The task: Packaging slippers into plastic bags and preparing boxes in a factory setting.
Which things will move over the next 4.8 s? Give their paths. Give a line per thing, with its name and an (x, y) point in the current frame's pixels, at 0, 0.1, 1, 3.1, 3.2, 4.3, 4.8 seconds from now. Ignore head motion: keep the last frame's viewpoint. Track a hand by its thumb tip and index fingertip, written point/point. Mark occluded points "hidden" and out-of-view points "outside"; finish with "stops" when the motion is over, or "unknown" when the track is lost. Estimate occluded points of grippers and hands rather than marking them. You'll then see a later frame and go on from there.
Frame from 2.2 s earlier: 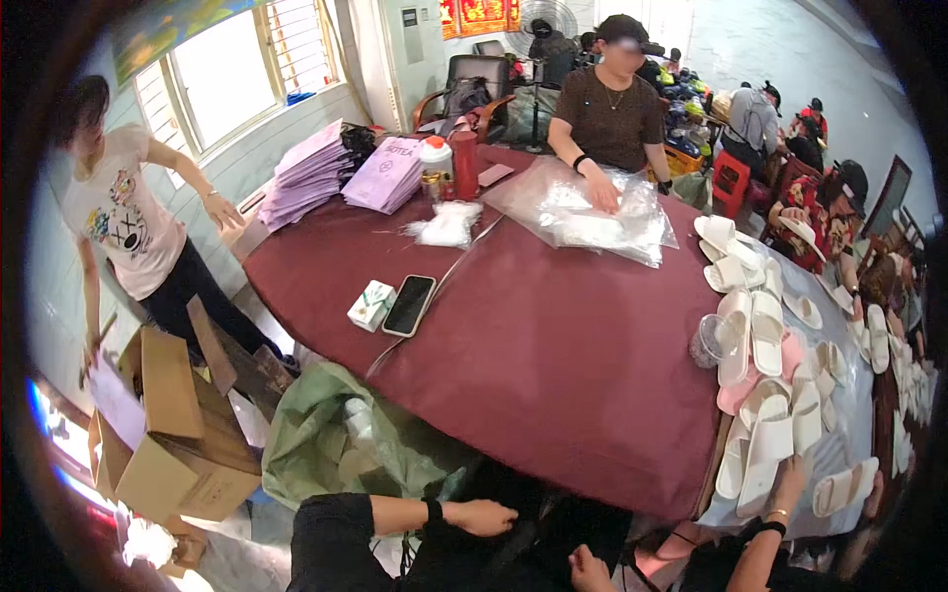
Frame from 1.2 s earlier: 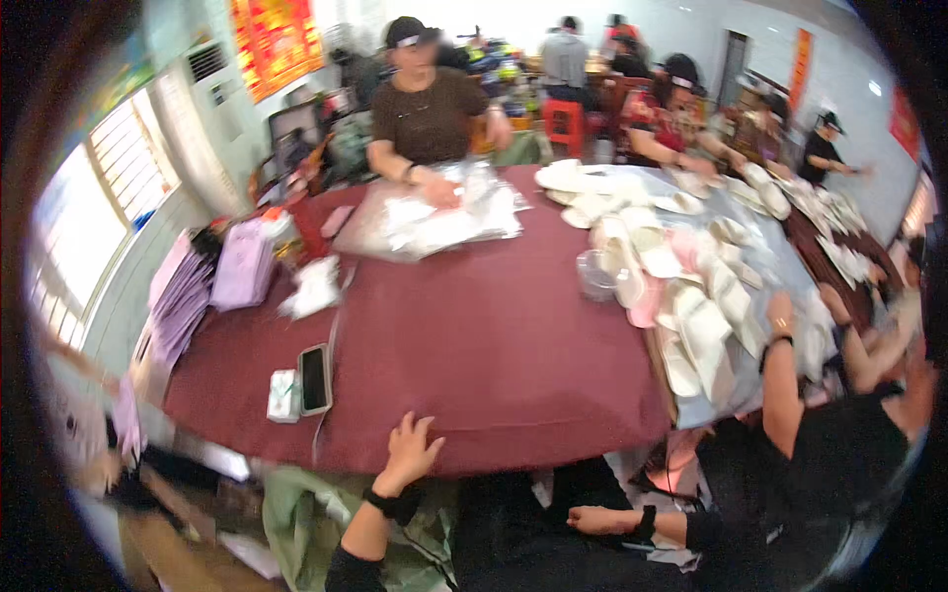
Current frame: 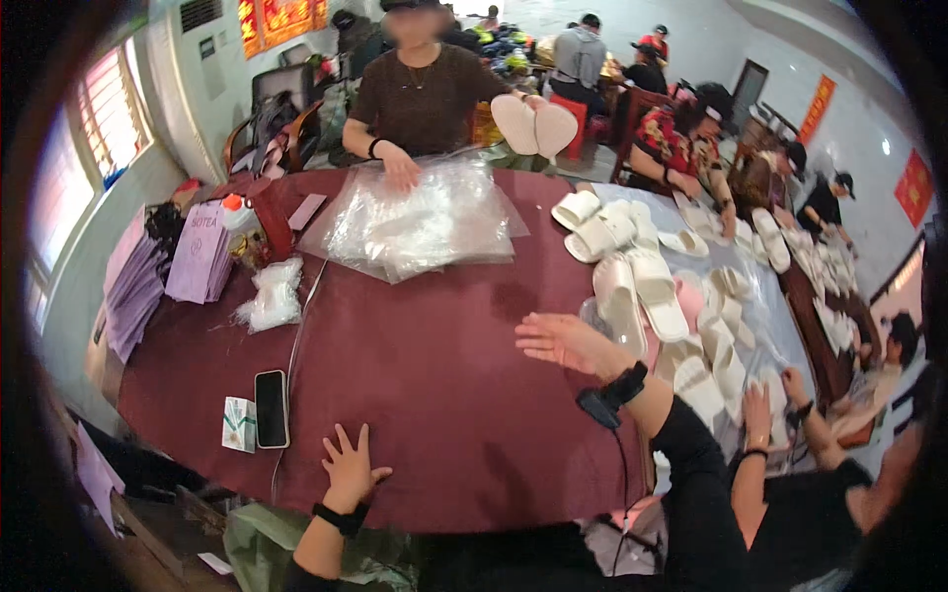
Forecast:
stack of clear plastic bags: hidden hidden (442, 258) (488, 413) (491, 414) (505, 412) (505, 412)
small round clear plastic tub: (600, 317) (600, 317) (600, 317) (600, 317) (600, 317) (589, 323) (511, 352)
left hand: (391, 474)/(361, 427) (394, 479)/(365, 433) (416, 496)/(387, 455) (440, 479)/(396, 427) (443, 480)/(401, 429) (502, 484)/(513, 449) (523, 486)/(537, 461)
right hand: (535, 316)/(524, 322) (520, 305)/(508, 319) (468, 243)/(463, 266) (537, 477)/(531, 442) (537, 483)/(532, 449) (572, 340)/(601, 312) (512, 376)/(529, 326)

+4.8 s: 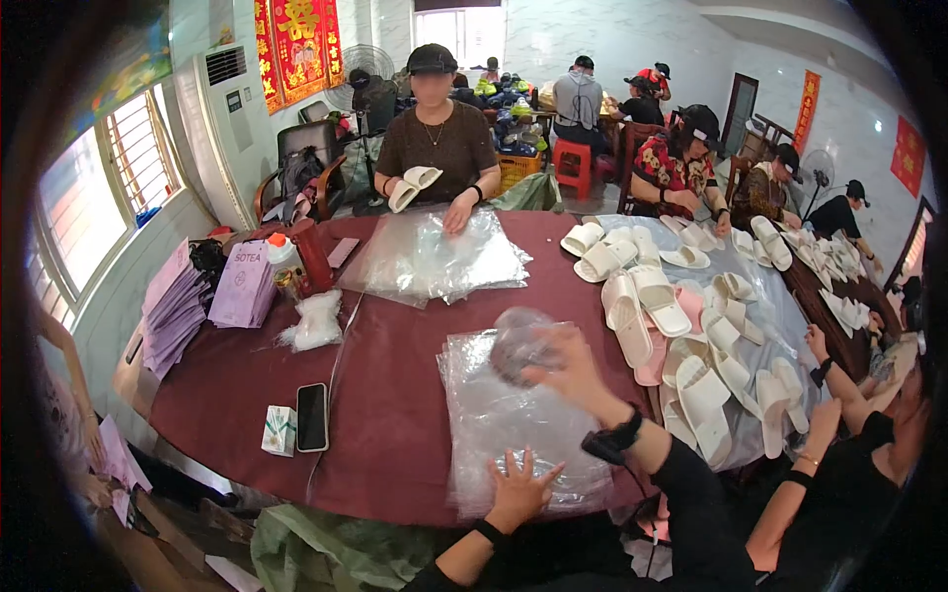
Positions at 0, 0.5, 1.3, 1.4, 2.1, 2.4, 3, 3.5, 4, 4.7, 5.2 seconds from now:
small round clear plastic tub: (524, 348) (457, 350) (467, 347) (467, 347) (467, 347) (467, 347) (467, 347) (467, 347) (467, 347) (457, 336) (457, 328)
pair of white slippers: (696, 403) (696, 403) (696, 403) (696, 403) (696, 403) (696, 403) (681, 404) (695, 396) (580, 450) (548, 465) (555, 466)
left hand: (549, 488)/(560, 462) (537, 495)/(539, 468) (489, 484)/(477, 456) (489, 484)/(478, 457) (484, 483)/(476, 455) (484, 480)/(476, 452) (487, 483)/(476, 457) (491, 480)/(481, 454) (486, 469)/(479, 451) (466, 368)/(463, 344) (481, 439)/(472, 443)
right hand: (528, 372)/(540, 329) (465, 383)/(474, 343) (555, 469)/(560, 445) (555, 468)/(560, 445) (562, 465)/(565, 443) (566, 462)/(572, 439) (703, 401)/(734, 380) (724, 388)/(724, 384) (588, 463)/(594, 459) (545, 471)/(548, 465) (550, 467)/(553, 459)

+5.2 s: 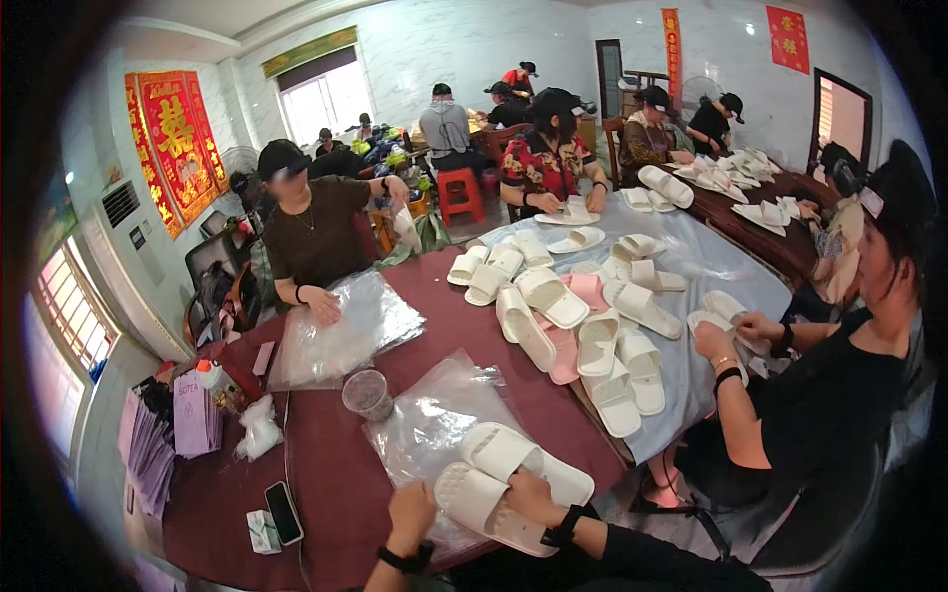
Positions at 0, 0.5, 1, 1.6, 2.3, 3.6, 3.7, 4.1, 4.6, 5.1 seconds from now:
pair of white slippers: (511, 487) (523, 543) (545, 541) (575, 507) (563, 499) (504, 480) (510, 477) outside outside outside
clear plastic bag: (441, 437) (452, 450) (471, 450) (491, 452) (508, 467) (505, 492) (512, 493) outside outside outside
left hand: (428, 487)/(424, 493) (469, 530)/(460, 511) (456, 522)/(461, 500) (492, 507)/(494, 481) (531, 510)/(547, 491) (485, 528)/(474, 488) (484, 524)/(485, 485) outside/(326, 575) outside outside
right hand: (505, 490)/(507, 482) (542, 538)/(521, 526) (542, 546)/(522, 541) (562, 530)/(560, 519) (544, 528)/(548, 523) (589, 490)/(597, 470) (602, 480)/(601, 465) (486, 535)/(465, 528) outside (401, 589)/outside

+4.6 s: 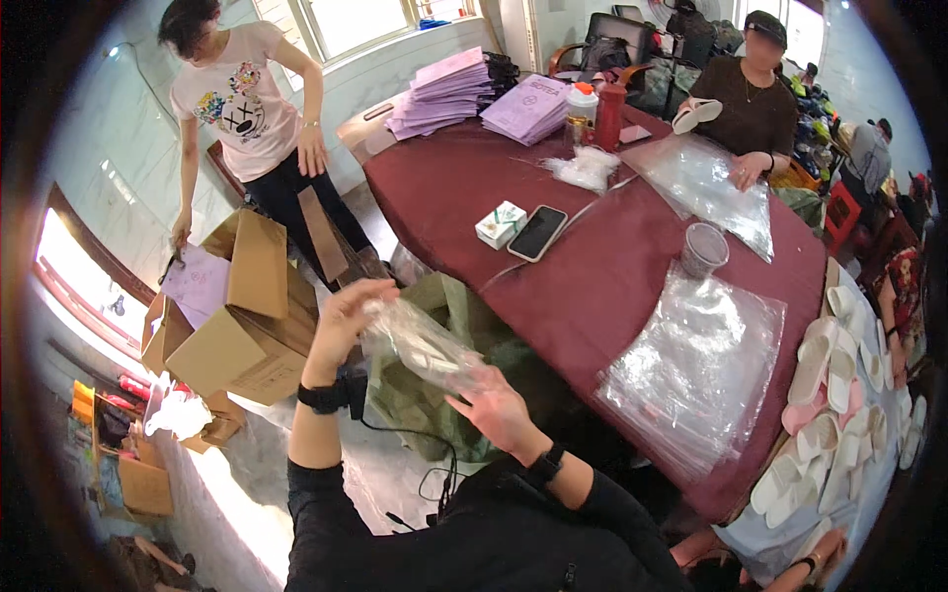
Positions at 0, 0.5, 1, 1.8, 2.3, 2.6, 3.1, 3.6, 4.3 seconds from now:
pair of white slippers: (422, 348) (483, 364) (475, 380) (453, 348) (453, 348) hidden hidden hidden hidden
clear plastic bag: (422, 349) (481, 388) (473, 405) (448, 350) (448, 350) hidden hidden hidden hidden
green woven sack: (437, 377) (437, 377) (437, 377) (456, 376) (468, 376) (480, 392) (485, 391) (488, 375) (488, 375)
clear plastic bag: hidden (692, 253) (692, 253) (692, 253) (692, 253) (692, 253) (692, 253) (669, 244) (732, 335)
left hand: (373, 315)/(386, 283) (452, 410)/(458, 408) (438, 402)/(442, 405) (361, 344)/(357, 344) (346, 325)/(345, 314) (388, 319)/(398, 303) (415, 326)/(409, 311) (599, 245)/(576, 252) (675, 311)/(683, 317)
right hand: (486, 378)/(475, 366) (545, 379)/(540, 381) (535, 390)/(524, 392) (489, 415)/(499, 391) (510, 404)/(529, 387) (605, 309)/(618, 279) (711, 371)/(729, 358) (696, 433)/(678, 416) (719, 415)/(702, 411)

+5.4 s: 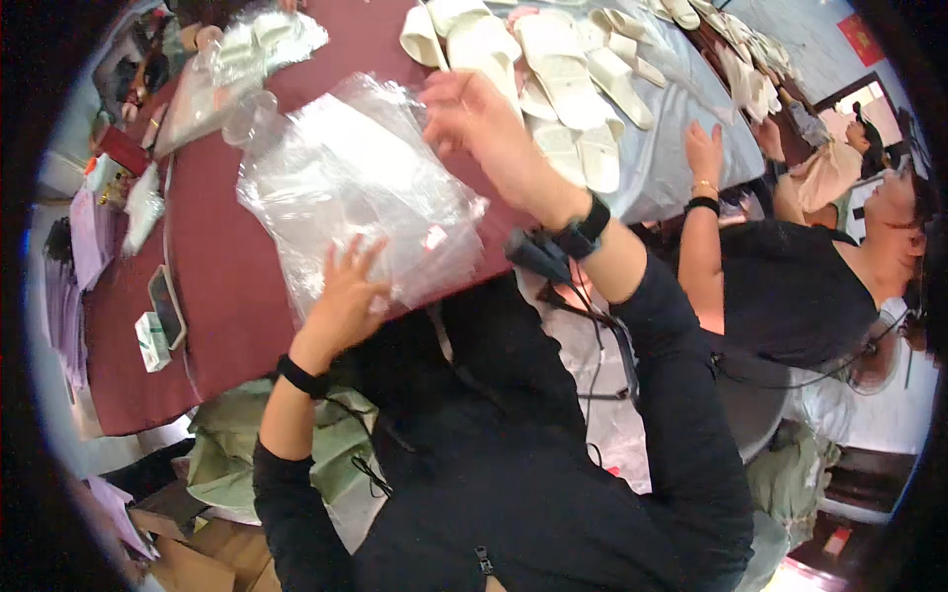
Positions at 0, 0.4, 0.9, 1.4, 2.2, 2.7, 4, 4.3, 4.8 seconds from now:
clear plastic bag: (370, 200) (364, 200) (376, 180) (366, 170) (368, 194) (363, 200) stops
left hand: (385, 301)/(386, 291) (409, 339)/(410, 333) (420, 324)/(412, 267) (372, 221)/(320, 206) (371, 233)/(369, 218) (387, 264)/(388, 245) (284, 157)/(268, 132) (280, 146)/(274, 129) (265, 153)/(262, 131)
right hand: (438, 115)/(436, 94) (349, 298)/(328, 260) (386, 202)/(395, 181) (440, 141)/(442, 105) (442, 191)/(442, 191) (421, 219)/(424, 196) (376, 282)/(365, 240) stops

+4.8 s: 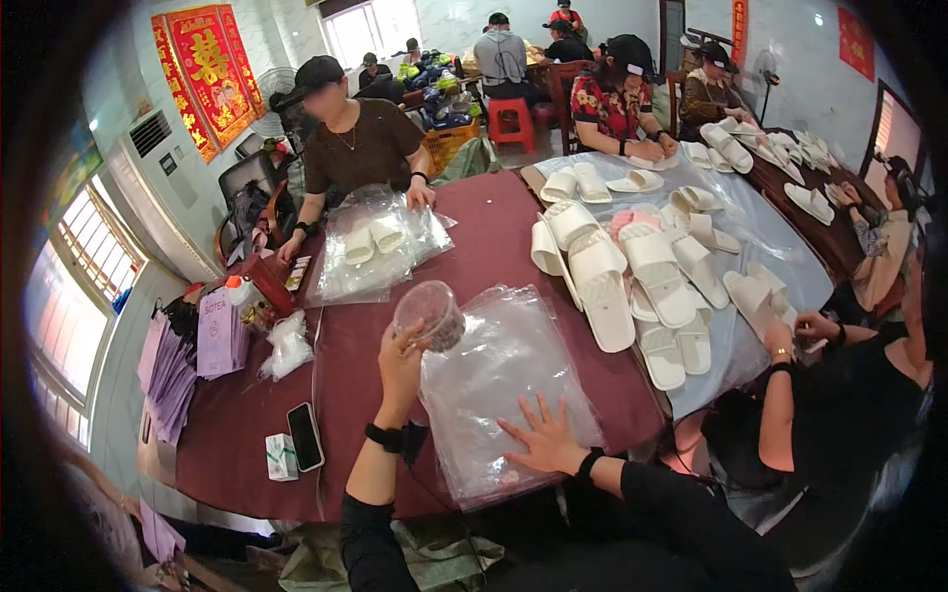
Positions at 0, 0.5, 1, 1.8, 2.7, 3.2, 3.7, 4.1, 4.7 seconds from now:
small round clear plastic tub: (430, 317) (427, 338) stops
pair of white slippers: (597, 281) (597, 281) (597, 281) (595, 275) (572, 473) (582, 516) (576, 455) (549, 440) (534, 427)
left hand: (420, 343)/(418, 324) (459, 395)/(445, 361) (513, 481)/(501, 450) (524, 480)/(511, 453) (505, 472)/(506, 455) (490, 459)/(491, 450) (490, 452)/(490, 444) (508, 460)/(510, 446) (504, 464)/(493, 445)
right hand: (507, 455)/(500, 421) (497, 452)/(491, 417) (549, 392)/(548, 359) (598, 286)/(607, 274) (620, 483)/(595, 456) (618, 523)/(586, 503) (560, 488)/(569, 468) (542, 461)/(550, 446) (530, 449)/(532, 435)

